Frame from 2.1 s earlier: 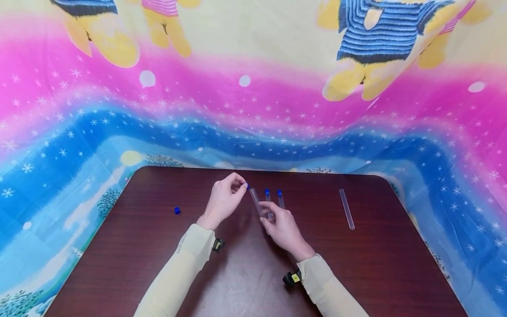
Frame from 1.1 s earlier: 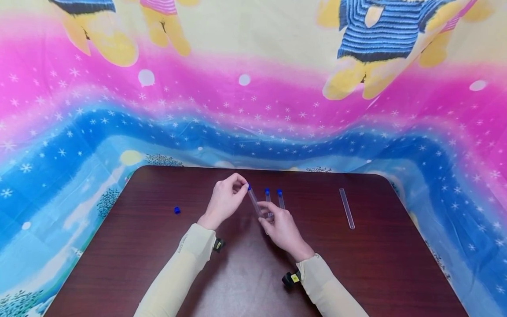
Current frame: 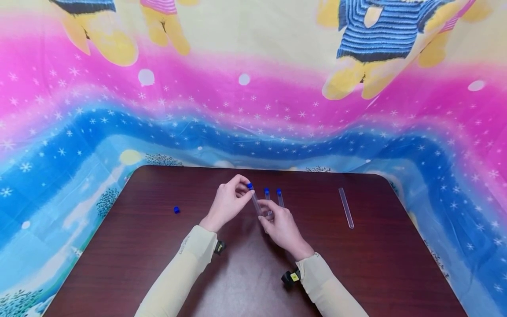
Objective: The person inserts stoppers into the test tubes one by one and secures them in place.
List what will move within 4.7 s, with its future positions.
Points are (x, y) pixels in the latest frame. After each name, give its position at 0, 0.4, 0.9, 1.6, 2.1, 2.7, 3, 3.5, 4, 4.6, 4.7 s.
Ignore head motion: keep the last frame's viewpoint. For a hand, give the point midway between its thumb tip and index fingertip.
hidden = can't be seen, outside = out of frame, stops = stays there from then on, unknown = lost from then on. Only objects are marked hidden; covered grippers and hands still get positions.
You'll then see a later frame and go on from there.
clear test tube: (256, 203) (256, 203) (256, 201) (259, 201) (259, 201) (261, 201) (262, 201) (261, 201) (263, 199) stops
blue stopper: (250, 186) (250, 183) (250, 180) (254, 180) (254, 181) (256, 180) (257, 181) (255, 181) (256, 179) stops
left hand: (254, 188) (254, 186) (255, 183) (259, 184) (259, 186) (262, 184) (262, 184) (260, 185) (261, 183) stops
right hand: (259, 210) (258, 210) (258, 208) (260, 204) (260, 204) (261, 202) (260, 201) (261, 203) (262, 200) stops

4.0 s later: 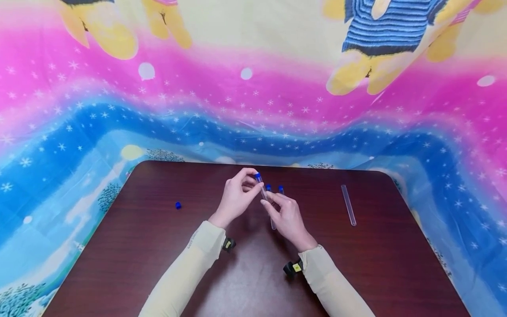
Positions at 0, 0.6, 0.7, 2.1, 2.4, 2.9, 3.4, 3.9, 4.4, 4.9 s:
clear test tube: (265, 196) (266, 194) (266, 194) (272, 198) (276, 197) (281, 197) (289, 195) (292, 195) (296, 194) (302, 193)
blue stopper: (257, 176) (258, 173) (258, 173) (266, 172) (270, 172) (277, 172) (285, 170) (289, 169) (293, 169) (299, 168)
left hand: (263, 180) (264, 177) (264, 177) (255, 173) (252, 176) (244, 180) (229, 185) (209, 189) (193, 197) (186, 204)
right hand: (264, 197) (265, 195) (265, 195) (270, 196) (275, 195) (280, 194) (288, 191) (291, 190) (296, 189) (301, 189)

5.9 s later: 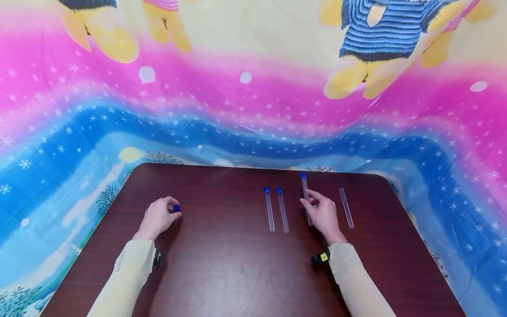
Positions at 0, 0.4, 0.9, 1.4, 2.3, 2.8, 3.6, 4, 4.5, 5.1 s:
clear test tube: (307, 200) (306, 202) (304, 208) (303, 210) stops
blue stopper: (303, 176) (301, 179) (298, 186) (298, 190) stops
blue stopper: (177, 208) (177, 209) (177, 208) (179, 208) (178, 208) (179, 205) (186, 200) (187, 201) stops
left hand: (181, 210) (180, 211) (180, 211) (179, 208) (180, 208) (181, 206) (189, 201) (190, 201) stops
right hand: (306, 195) (305, 199) (303, 203) (303, 206) (301, 208) (301, 208) (300, 208) (301, 207) (305, 202) (314, 197)

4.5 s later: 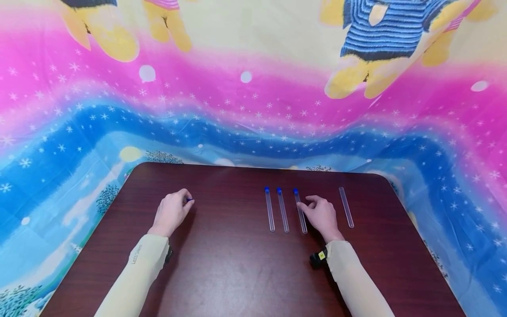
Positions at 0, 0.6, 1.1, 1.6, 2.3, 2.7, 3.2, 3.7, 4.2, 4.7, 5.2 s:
clear test tube: (346, 207) (346, 207) (346, 207) (346, 207) (346, 207) (346, 206) (346, 207) (346, 206) (344, 202) (339, 199) (332, 198)
blue stopper: (189, 200) (191, 199) hidden hidden hidden hidden hidden (201, 196) (202, 193) hidden hidden
left hand: (193, 201) (195, 201) (198, 200) (202, 200) (203, 199) (203, 199) (203, 199) (205, 197) (205, 194) (208, 192) (213, 189)
right hand: (305, 201) (314, 196) (324, 194) (336, 194) (345, 200) (348, 203) (349, 205) (349, 205) (347, 202) (342, 198) (336, 197)

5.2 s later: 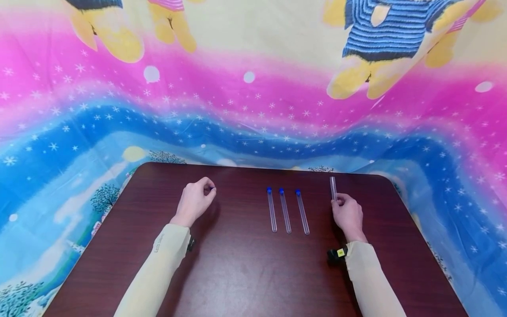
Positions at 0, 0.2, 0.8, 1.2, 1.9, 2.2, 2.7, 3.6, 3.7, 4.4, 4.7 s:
clear test tube: (334, 198) (333, 197) (328, 196) (324, 194) (320, 194) (318, 194) (314, 194) (305, 195) (303, 195) (294, 198) (290, 199)
blue stopper: hidden hidden hidden hidden (226, 180) (226, 179) (228, 177) (234, 175) (235, 174) (237, 173) (239, 174)
left hand: (215, 189) (217, 187) (221, 183) (223, 182) (229, 181) (231, 179) (232, 177) (239, 175) (240, 175) (243, 174) (244, 174)
right hand: (338, 197) (337, 196) (333, 193) (329, 192) (323, 192) (321, 192) (317, 192) (307, 193) (306, 194) (296, 197) (292, 199)

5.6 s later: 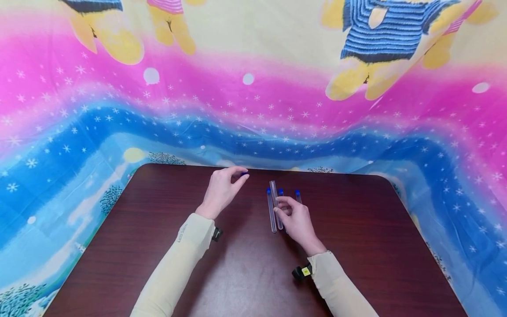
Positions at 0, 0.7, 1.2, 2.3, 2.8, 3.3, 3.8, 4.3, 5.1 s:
clear test tube: (276, 204) (267, 207) (264, 207) (264, 207) (264, 208) (264, 207) (265, 205) (267, 203) (269, 200)
blue stopper: (245, 173) (252, 174) (255, 177) (257, 181) (257, 184) (257, 184) (259, 182) (263, 180) (265, 179)
left hand: (250, 174) (256, 175) (259, 178) (262, 183) (262, 186) (262, 187) (264, 187) (268, 185) (271, 182)
right hand: (277, 205) (269, 208) (266, 209) (265, 209) (265, 209) (265, 208) (266, 206) (267, 203) (265, 199)

